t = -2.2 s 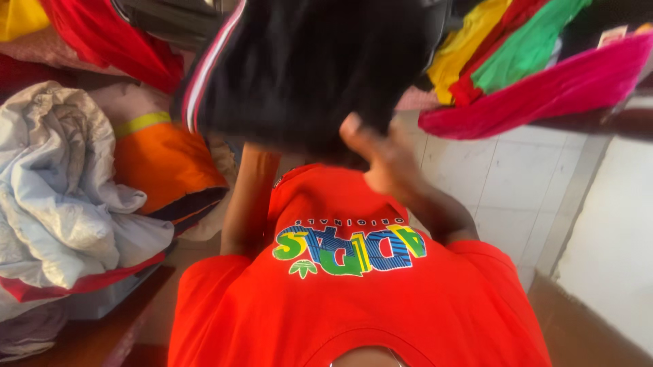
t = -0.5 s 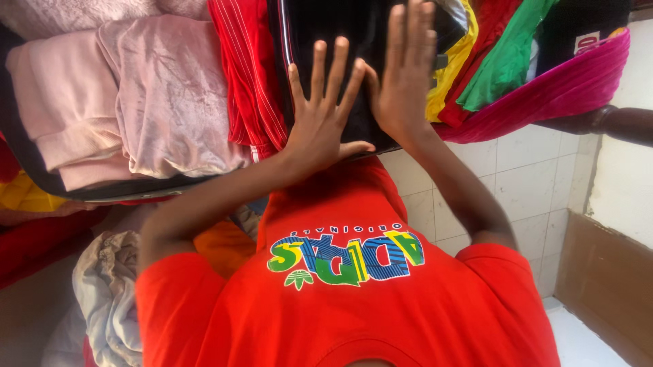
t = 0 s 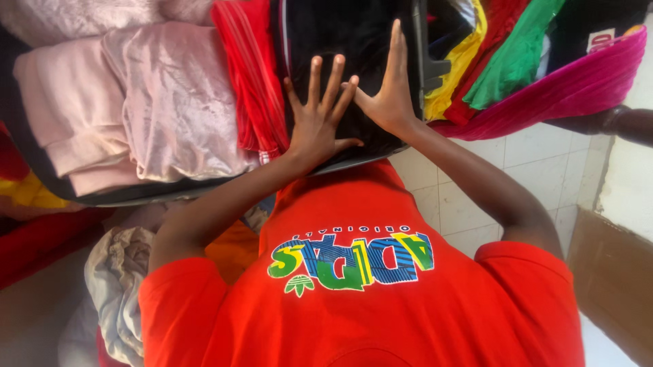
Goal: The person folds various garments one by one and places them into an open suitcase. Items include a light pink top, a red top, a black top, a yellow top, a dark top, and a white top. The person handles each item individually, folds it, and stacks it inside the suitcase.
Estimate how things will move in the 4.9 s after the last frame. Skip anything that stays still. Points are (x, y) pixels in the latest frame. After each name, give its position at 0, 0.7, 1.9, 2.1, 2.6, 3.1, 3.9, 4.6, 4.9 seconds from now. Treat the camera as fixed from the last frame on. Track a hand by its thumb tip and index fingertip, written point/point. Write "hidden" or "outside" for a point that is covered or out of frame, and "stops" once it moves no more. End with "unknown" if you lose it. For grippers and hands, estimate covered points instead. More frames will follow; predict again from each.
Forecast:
black velvet garment with red and white stripe: (349, 66) (312, 106) stops
yellow top: (457, 63) (457, 63) (412, 67) (427, 73) (458, 125) (495, 166) (512, 178) (564, 100) (539, 52)
left hand: (362, 145)/(354, 74) (450, 138)/(449, 98) (402, 61)/(408, 59) (400, 87)/(413, 80) (420, 143)/(421, 117) (488, 208)/(489, 161) (500, 211)/(502, 179) (511, 133)/(502, 113) (462, 70)/(443, 52)
right hand: (347, 82)/(397, 27) (430, 72)/(440, 66) (435, 120)/(427, 118) (467, 109)/(460, 107) (510, 133)/(499, 110) (458, 203)/(470, 176) (546, 198)/(533, 182) (620, 63)/(625, 55) (515, 16)/outside

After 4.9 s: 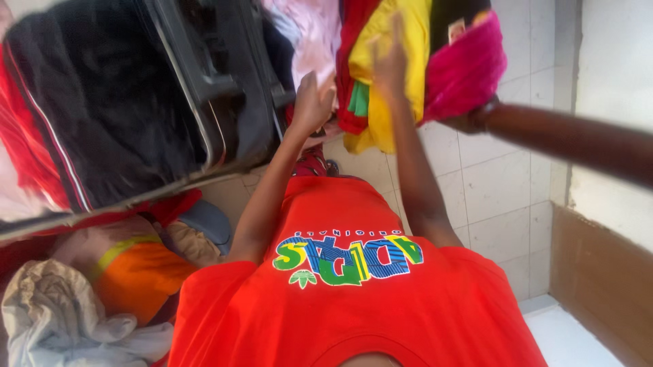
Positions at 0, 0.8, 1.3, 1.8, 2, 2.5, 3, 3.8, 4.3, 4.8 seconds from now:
yellow top: (390, 71) (390, 144) stops
plain dark garment: hidden (315, 67) (325, 62) (321, 114) (319, 126) (313, 143) (300, 197) (214, 224) (224, 204) (199, 223)
white top: (311, 46) (330, 40) (380, 82) (369, 62) (369, 62) (369, 62) (369, 62) hidden hidden hidden
light pink top: (301, 15) (311, 6) (384, 18) (387, 98) (387, 98) (387, 98) (387, 98) hidden hidden hidden
left hand: (332, 89)/(315, 70) (319, 81)/(304, 73) (311, 66)/(298, 46) (339, 147)/(328, 119) (317, 139)/(314, 135) (285, 130)/(284, 123) (307, 246)/(311, 240) (204, 242)/(200, 243) (180, 261)/(198, 246) (155, 244)/(156, 247)
right hand: (373, 33)/(396, 5) (352, 42)/(347, 35) (400, 85)/(423, 71) (325, 91)/(327, 75) (319, 102)/(313, 86) (335, 208)/(332, 187) (326, 169)/(312, 185) (237, 277)/(222, 270) (287, 158)/(291, 136) (277, 219)/(274, 207)

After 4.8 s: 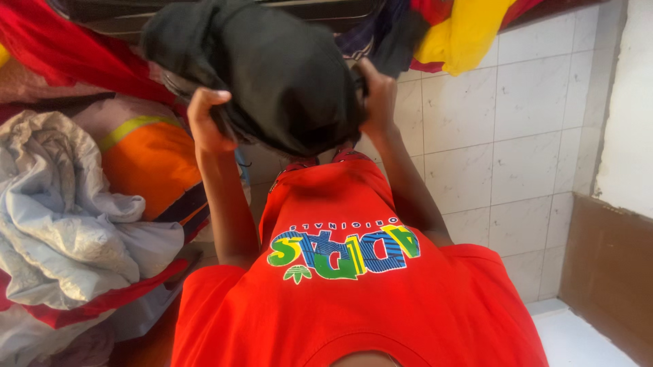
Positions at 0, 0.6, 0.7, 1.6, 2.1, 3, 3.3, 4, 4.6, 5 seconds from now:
plain dark garment: (270, 76) (298, 85) (304, 94) (334, 105) (346, 120) (342, 104) (345, 103) (408, 60) (326, 118) (316, 76)
left hand: (220, 95)/(221, 99) (338, 137)/(341, 122) (343, 146)/(347, 128) (233, 130)/(245, 137) (228, 119)/(242, 120) (331, 145)/(282, 95) (318, 119)/(321, 103) (311, 16)/(328, 15) (280, 102)/(295, 104) (289, 88)/(299, 90)
right hand: (354, 83)/(353, 69) (321, 153)/(351, 79) (315, 162)/(347, 81) (462, 91)/(447, 95) (495, 65)/(470, 58) (368, 125)/(372, 107) (374, 117)/(380, 95) (404, 63)/(419, 53) (364, 100)/(350, 96) (373, 84)/(360, 77)

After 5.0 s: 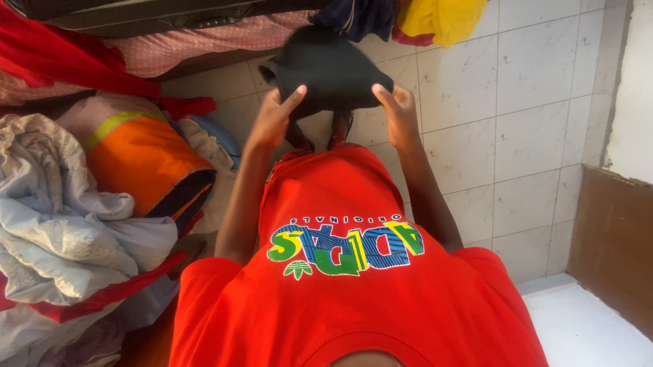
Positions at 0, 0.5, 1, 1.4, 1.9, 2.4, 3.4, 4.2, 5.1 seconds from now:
plain dark garment: (326, 73) (318, 77) (331, 71) (326, 40) (335, 40) (336, 47) (326, 88) (305, 64) outside
left hand: (300, 86)/(309, 88) (303, 97)/(302, 89) (319, 101)/(315, 84) (334, 45)/(323, 41) (398, 112)/(377, 72) (283, 96)/(262, 31) (267, 76)/(277, 67) (276, 105)/(212, 85) unknown
right hand: (385, 80)/(371, 73) (354, 80)/(354, 74) (367, 64)/(365, 51) (359, 59)/(397, 18) (314, 60)/(326, 49) (372, 73)/(367, 50) (367, 102)/(365, 69) (351, 35)/(345, 19) outside

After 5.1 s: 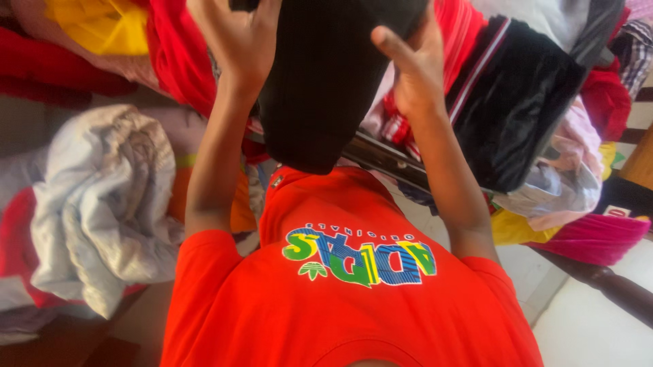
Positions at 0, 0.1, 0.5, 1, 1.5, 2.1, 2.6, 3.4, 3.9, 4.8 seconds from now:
plain dark garment: (321, 76) (316, 57) (321, 26) (324, 7) (342, 8) outside outside outside outside hidden
white top: (551, 189) (551, 189) (551, 189) (551, 189) (551, 189) (551, 189) (551, 189) (551, 189) (544, 82) (604, 134)
right hand: (380, 36)/outside (369, 8)/outside outside outside (298, 83)/(317, 25) (290, 84)/(293, 56) (429, 126)/(407, 127) (508, 114)/(507, 114) (498, 117)/(506, 116) (527, 160)/(506, 144)

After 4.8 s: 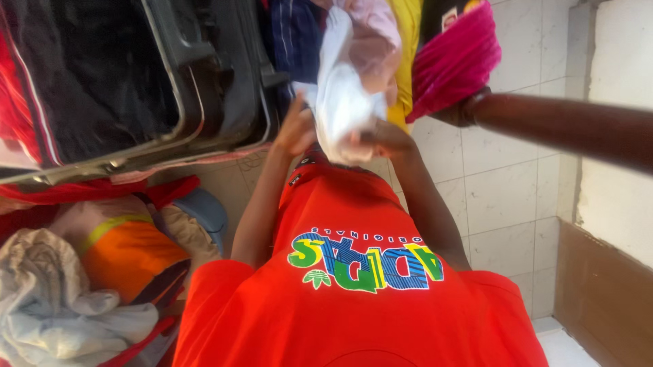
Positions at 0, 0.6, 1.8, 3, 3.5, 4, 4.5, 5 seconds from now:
white top: (345, 102) (362, 161) (284, 153) (393, 158) (466, 97) (465, 71) stops
light pink top: (375, 41) (375, 41) (375, 41) (375, 41) (376, 55) (378, 77) (341, 79) (319, 119)
left hand: (310, 98)/(330, 93) (352, 186)/(350, 168) (248, 150)/(271, 133) (383, 181)/(392, 187) (388, 99)/(391, 88) (376, 125)/(371, 131) (312, 121)/(320, 119) (335, 148)/(337, 130)
right hand: (348, 139)/(333, 126) (390, 135)/(378, 111) (316, 166)/(320, 136) (398, 165)/(403, 139) (510, 75)/(552, 63) (397, 67)/(374, 73) (386, 102)/(368, 90) (360, 141)/(368, 128)

